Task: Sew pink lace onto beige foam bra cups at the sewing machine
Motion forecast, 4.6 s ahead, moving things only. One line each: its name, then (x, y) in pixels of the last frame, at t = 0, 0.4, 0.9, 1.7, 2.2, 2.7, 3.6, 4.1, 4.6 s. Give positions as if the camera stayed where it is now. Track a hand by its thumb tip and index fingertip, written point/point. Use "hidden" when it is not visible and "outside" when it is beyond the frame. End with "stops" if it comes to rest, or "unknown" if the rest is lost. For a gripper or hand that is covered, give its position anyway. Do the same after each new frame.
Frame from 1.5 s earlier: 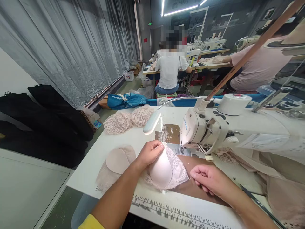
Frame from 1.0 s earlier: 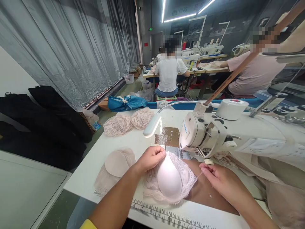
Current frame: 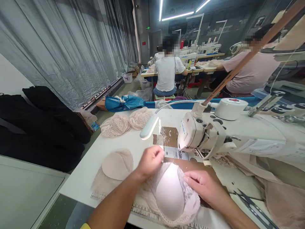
foam bra cup with pink lace: (171, 194) (170, 205) (163, 186) (161, 181) (156, 171) (152, 171) (154, 172) (179, 201) (186, 212)
black thread snips: (255, 210) (255, 210) (255, 210) hidden hidden (200, 199) (205, 180) (236, 191) (236, 191)
left hand: (163, 151)/(161, 157) (184, 180)/(184, 175) (168, 158)/(162, 163) (162, 153)/(163, 150) (177, 200)/(182, 193) (188, 202)/(182, 183) (173, 205)/(179, 207) (182, 220)/(178, 212) (172, 216)/(186, 204)
right hand: (183, 176)/(188, 189) (179, 177)/(186, 190) (180, 179)/(187, 192) (221, 186)/(219, 180) unknown

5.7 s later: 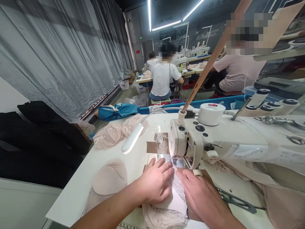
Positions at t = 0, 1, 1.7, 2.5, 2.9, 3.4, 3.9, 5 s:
foam bra cup with pink lace: (169, 198) (161, 190) (158, 175) (159, 174) (159, 174) (157, 186) (158, 179) (157, 176)
left hand: (169, 189)/(176, 170) (173, 190)/(177, 173) (169, 189)/(173, 181) (169, 186)/(175, 177) (168, 188)/(172, 175) (162, 172)/(156, 169) (168, 187)/(171, 174) (176, 197)/(181, 181)
right hand: (189, 181)/(176, 174) (189, 181)/(176, 172) (189, 180)/(178, 172) (186, 184)/(175, 176) (186, 183)/(175, 177) (187, 183)/(176, 176) (187, 192)/(177, 195) (191, 186)/(180, 181)

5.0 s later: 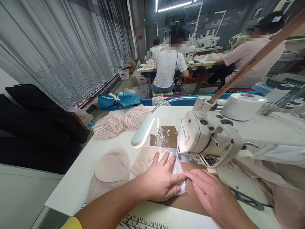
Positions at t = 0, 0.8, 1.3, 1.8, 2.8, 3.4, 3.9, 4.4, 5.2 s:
foam bra cup with pink lace: (162, 169) (161, 166) (162, 156) (156, 155) (158, 149) (156, 146) (148, 143) stops
foam bra cup with pink lace: (110, 172) (110, 172) (110, 172) (110, 172) (110, 172) (110, 172) (110, 172) (108, 178) (178, 195)
left hand: (183, 192)/(188, 176) (181, 180)/(181, 163) (179, 171)/(180, 155) (177, 177)/(182, 173) (174, 168)/(181, 163) (169, 157)/(173, 150) (161, 149)/(163, 143) (112, 164)/(109, 164) (170, 164)/(172, 167)
right hand: (198, 182)/(185, 176) (195, 180)/(181, 174) (195, 172)/(181, 163) (195, 179)/(181, 178) (195, 173)/(180, 163) (192, 175)/(181, 167) (191, 177)/(181, 169) unknown

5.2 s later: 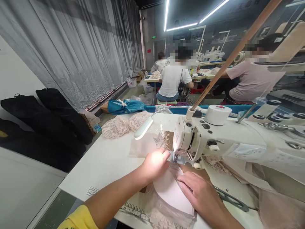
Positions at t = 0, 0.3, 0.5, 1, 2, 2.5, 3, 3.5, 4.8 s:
foam bra cup with pink lace: (172, 191) (174, 191) (173, 188) (166, 184) (161, 176) (159, 173) (160, 171) (160, 169) (157, 166)
left hand: (166, 163)/(168, 165) (174, 179)/(176, 176) (171, 176)/(175, 169) (170, 173)/(176, 159) (172, 174)/(174, 172) (170, 170)/(172, 167) (170, 170)/(173, 166) (158, 162)/(154, 160) (171, 171)/(175, 168)
right hand: (183, 180)/(180, 185) (184, 178)/(178, 172) (184, 176)/(177, 168) (182, 173)/(177, 165) (187, 176)/(176, 172) (187, 173)/(176, 163) (187, 174)/(177, 168) (174, 185)/(170, 185) (182, 175)/(174, 169)

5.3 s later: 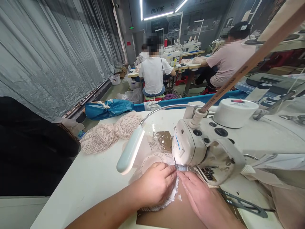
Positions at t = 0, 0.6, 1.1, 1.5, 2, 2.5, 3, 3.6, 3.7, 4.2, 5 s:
foam bra cup with pink lace: (158, 181) (160, 179) (160, 177) (159, 174) (160, 171) (160, 170) (160, 171) (160, 168) (160, 167) (159, 166) (159, 163)
left hand: (173, 186)/(180, 173) (173, 182)/(180, 172) (173, 180)/(179, 172) (170, 176)/(175, 167) (175, 190)/(179, 180) (172, 188)/(179, 177) (173, 188)/(179, 176) (173, 185)/(176, 169) (173, 184)/(176, 169) (175, 191)/(177, 178) (174, 184)/(178, 175)
right hand: (192, 184)/(178, 171) (192, 182)/(180, 172) (192, 184)/(179, 174) (192, 183)/(178, 172) (192, 185)/(178, 175) (195, 187)/(177, 177) (195, 187)/(177, 177) (194, 186)/(177, 177) (195, 186)/(177, 176) (195, 195)/(178, 189) (197, 194)/(178, 186)

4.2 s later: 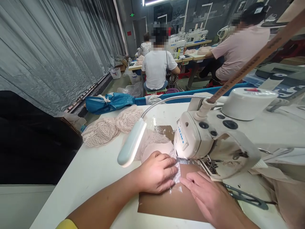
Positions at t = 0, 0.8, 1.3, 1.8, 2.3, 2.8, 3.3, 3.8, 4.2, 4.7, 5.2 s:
foam bra cup with pink lace: (161, 159) (160, 156) (158, 152) (157, 150) (162, 169) (162, 170) (163, 171) (155, 170) (152, 174) (165, 177) (165, 176)
left hand: (176, 183)/(179, 171) (175, 176)/(180, 168) (173, 169)/(179, 166) (171, 167)/(177, 161) (172, 181)/(167, 177) (178, 186)/(181, 174) (161, 195)/(168, 189) (168, 169)/(157, 171) (167, 172)/(157, 173) (171, 194)/(167, 181) (173, 186)/(177, 178)
right hand: (196, 187)/(179, 181) (199, 186)/(179, 179) (198, 176)/(180, 165) (196, 175)/(180, 166) (193, 175)/(181, 163) (194, 175)/(181, 167) (195, 175)/(183, 174) (183, 188)/(180, 171) (175, 174)/(171, 175) (204, 221)/(191, 214) (203, 206)/(184, 195)

